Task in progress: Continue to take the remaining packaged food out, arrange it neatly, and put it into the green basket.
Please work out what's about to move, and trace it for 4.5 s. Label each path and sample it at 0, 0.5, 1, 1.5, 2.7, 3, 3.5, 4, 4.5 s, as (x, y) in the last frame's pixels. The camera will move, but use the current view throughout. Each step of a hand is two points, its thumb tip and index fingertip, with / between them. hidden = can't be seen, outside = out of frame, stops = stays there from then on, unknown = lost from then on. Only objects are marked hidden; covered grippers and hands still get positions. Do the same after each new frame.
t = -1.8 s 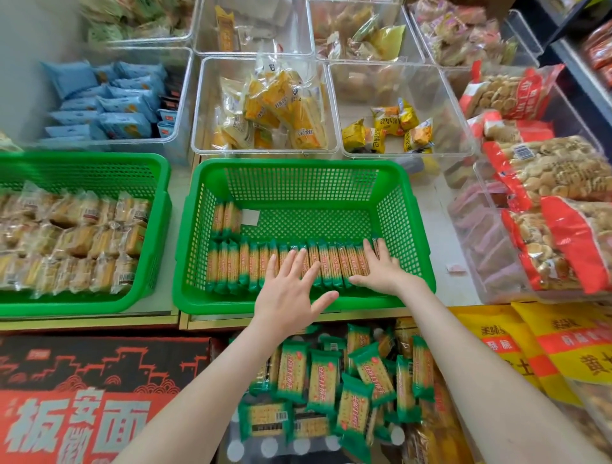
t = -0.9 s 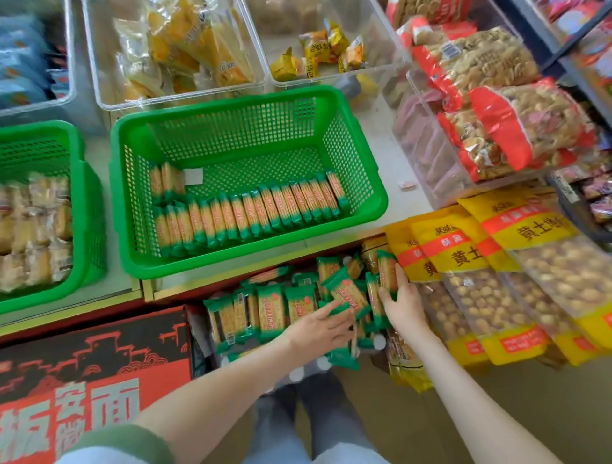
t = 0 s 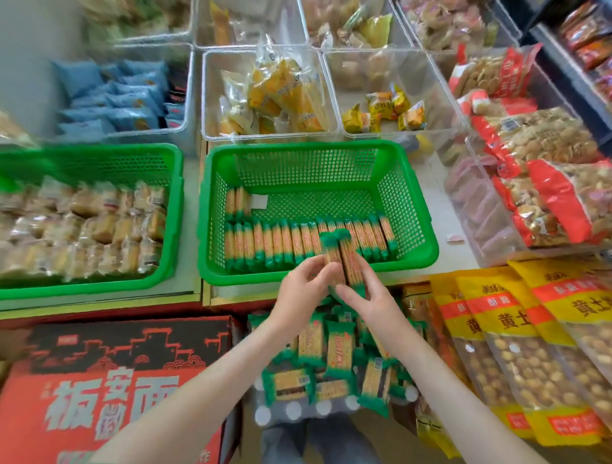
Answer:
green-ended cracker pack: (333, 256) (258, 190) (249, 199) stops
green-ended cracker pack: (351, 260) (266, 184) (257, 197) stops
green-ended cracker pack: hidden hidden hidden hidden (257, 319) (252, 262) (272, 193) (270, 203) (268, 201)
green-ended cracker pack: hidden hidden hidden hidden (281, 319) (265, 256) (282, 184) (277, 195) (276, 199)
left hand: (339, 264)/(339, 257) (241, 223)/(216, 193) (234, 224)/(217, 193) (266, 320)/(271, 297) (258, 336)/(255, 309) (242, 277)/(257, 264) (244, 222)/(222, 190) (237, 228)/(227, 205) (227, 225)/(226, 213)
right hand: (331, 283)/(348, 248) (258, 202)/(272, 194) (243, 213)/(262, 184) (316, 313)/(314, 283) (277, 326)/(287, 296) (254, 262)/(263, 244) (261, 194)/(282, 179) (271, 195)/(282, 187) (274, 231)/(267, 212)

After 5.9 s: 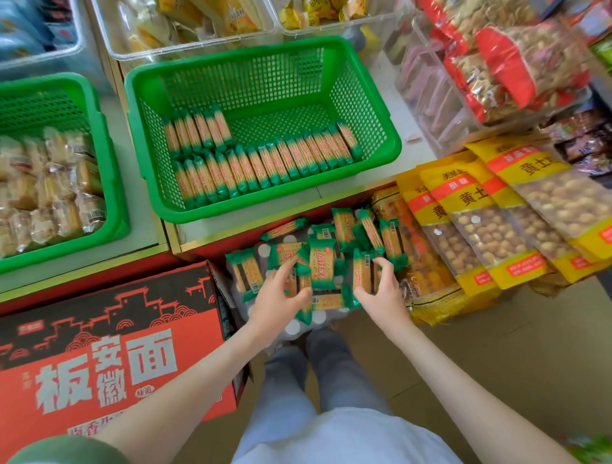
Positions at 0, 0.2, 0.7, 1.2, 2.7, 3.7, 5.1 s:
green-ended cracker pack: (295, 287) (307, 265) (278, 167) (229, 123) stops
green-ended cracker pack: (364, 276) (352, 247) (293, 161) (233, 112) (241, 123) stops
green-ended cracker pack: (246, 273) (246, 273) (246, 273) (246, 273) (242, 273) (262, 94) (251, 121)
green-ended cracker pack: (293, 272) (293, 272) (293, 272) (293, 272) (278, 266) (272, 88) (260, 118)
left hand: (309, 284)/(297, 250) (317, 261)/(301, 231) (265, 164)/(272, 169) (184, 164)/(156, 132) (243, 285)/(251, 271) (217, 163)/(185, 144) (232, 187)/(234, 173)
right hand: (358, 286)/(373, 258) (348, 260)/(358, 230) (277, 182)/(288, 150) (221, 124)/(244, 108) (299, 282)/(280, 259) (258, 89)/(270, 87) (297, 173)/(287, 146)

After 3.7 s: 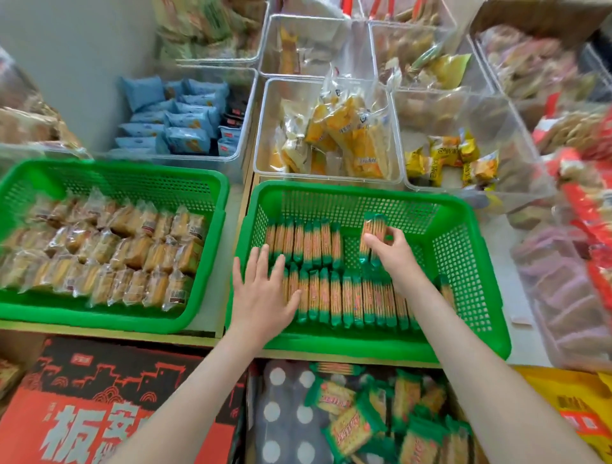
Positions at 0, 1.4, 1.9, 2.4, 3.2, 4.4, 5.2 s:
green-ended cracker pack: (367, 237) (346, 247) stops
green-ended cracker pack: (380, 235) (355, 248) stops
green-ended cracker pack: (353, 429) (353, 429) (359, 419) (324, 454) (375, 246) (364, 249) (364, 249)
green-ended cracker pack: hidden outside outside outside (398, 252) (375, 250) (375, 250)
green-ended cracker pack: (421, 445) (421, 445) (421, 445) (421, 445) (421, 445) (421, 445) outside
left hand: (299, 290)/(278, 257) (304, 333)/(312, 316) outside/(367, 431) outside/(331, 419) (311, 296)/(303, 251) (306, 302)/(306, 292) (319, 419)/(355, 396)
right hand: (365, 233)/(377, 229) (376, 345)/(375, 308) outside/(351, 462) outside/(368, 456) (371, 258)/(389, 245) (414, 381)/(419, 354) (400, 463)/(436, 434)

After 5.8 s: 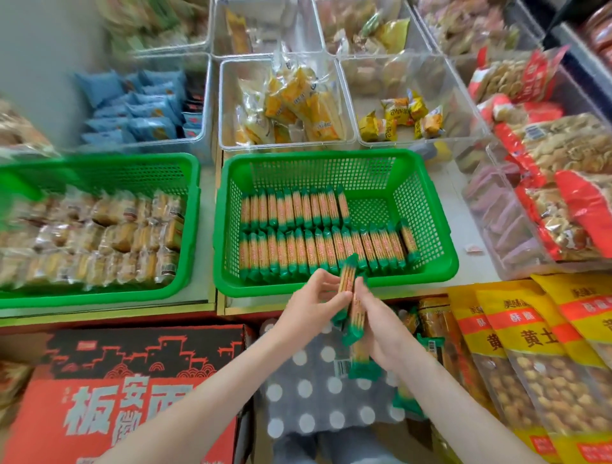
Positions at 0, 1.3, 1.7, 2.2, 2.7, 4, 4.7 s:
green-ended cracker pack: (346, 285) (361, 194) (346, 202) (350, 206) stops
green-ended cracker pack: (359, 311) (373, 205) (356, 212) (358, 187) (356, 202) stops
green-ended cracker pack: (361, 359) (361, 359) (361, 359) (361, 359) (361, 359) (361, 328) (368, 342)
left hand: (353, 289)/(345, 286) (311, 234)/(298, 205) (313, 233)/(298, 204) (313, 234)/(298, 206) (315, 238)/(298, 206) (390, 350)/(378, 310) (375, 364)/(372, 326)
right hand: (353, 281)/(331, 286) (351, 176)/(360, 194) (336, 191)/(352, 193) (350, 188)/(357, 173) (344, 204)/(359, 188) (411, 366)/(442, 345) (416, 370)/(448, 339)

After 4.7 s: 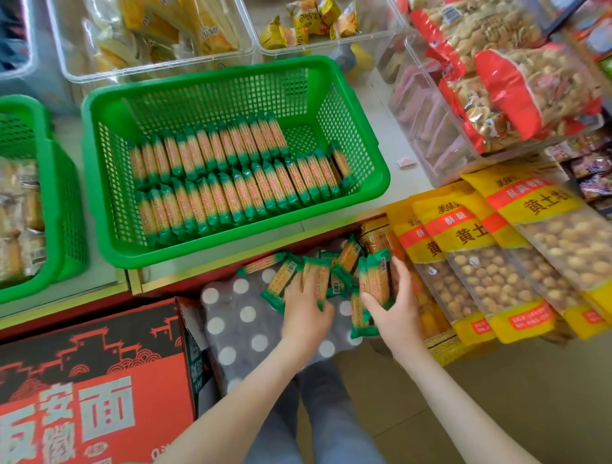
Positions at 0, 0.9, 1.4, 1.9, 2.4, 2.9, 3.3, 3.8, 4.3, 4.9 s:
green-ended cracker pack: (316, 280) (291, 148) (295, 110) (289, 131) stops
green-ended cracker pack: (376, 278) (314, 141) (308, 94) (300, 119) (300, 133) stops
green-ended cracker pack: (282, 279) (282, 279) (282, 279) (282, 279) (282, 279) (289, 269) (294, 277) (329, 303) (308, 175) (259, 139)
green-ended cracker pack: (361, 312) (361, 312) (361, 312) (361, 312) (361, 312) (360, 307) (359, 305) (350, 292) (325, 170) (315, 90)
left hand: (324, 299)/(315, 263) (301, 179)/(275, 128) (267, 168)/(248, 135) (267, 169)/(247, 136) (275, 180)/(275, 161) (303, 320)/(298, 281) (313, 311)/(301, 276) (334, 298)/(317, 270) (298, 162)/(300, 173) (259, 126)/(247, 130)
right hand: (363, 294)/(390, 255) (285, 156)/(299, 136) (293, 119)/(317, 83) (281, 123)/(308, 96) (292, 141)/(300, 109) (354, 294)/(373, 270) (350, 313)/(368, 283) (341, 304)/(355, 278) (298, 190)/(321, 158) (327, 96)/(326, 77)

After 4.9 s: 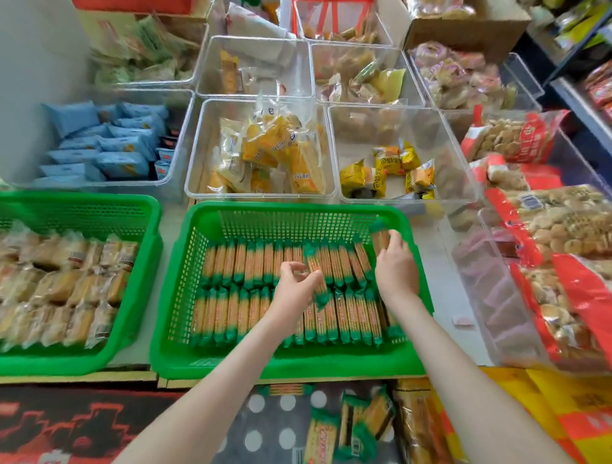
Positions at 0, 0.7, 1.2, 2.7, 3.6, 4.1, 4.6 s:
green-ended cracker pack: (317, 275) (311, 284) (304, 304) (180, 318) stops
green-ended cracker pack: (381, 240) (374, 264) stops
green-ended cracker pack: (286, 389) (286, 389) (286, 389) (289, 391) (300, 383) (307, 393) (266, 375)
green-ended cracker pack: (321, 440) (321, 440) (321, 440) (318, 446) (321, 433) (325, 424) (287, 377)
left hand: (320, 268)/(308, 264) (316, 276)/(303, 271) (307, 296)/(296, 290) (248, 452)/(266, 413) (280, 399)/(287, 396) (281, 411)/(284, 401) (230, 417)/(230, 396)
right hand: (390, 250)/(393, 231) (382, 315)/(384, 272) (344, 329)/(369, 287) (294, 441)/(300, 403) (306, 457)/(328, 413) (302, 452)/(327, 409) (235, 420)/(254, 368)

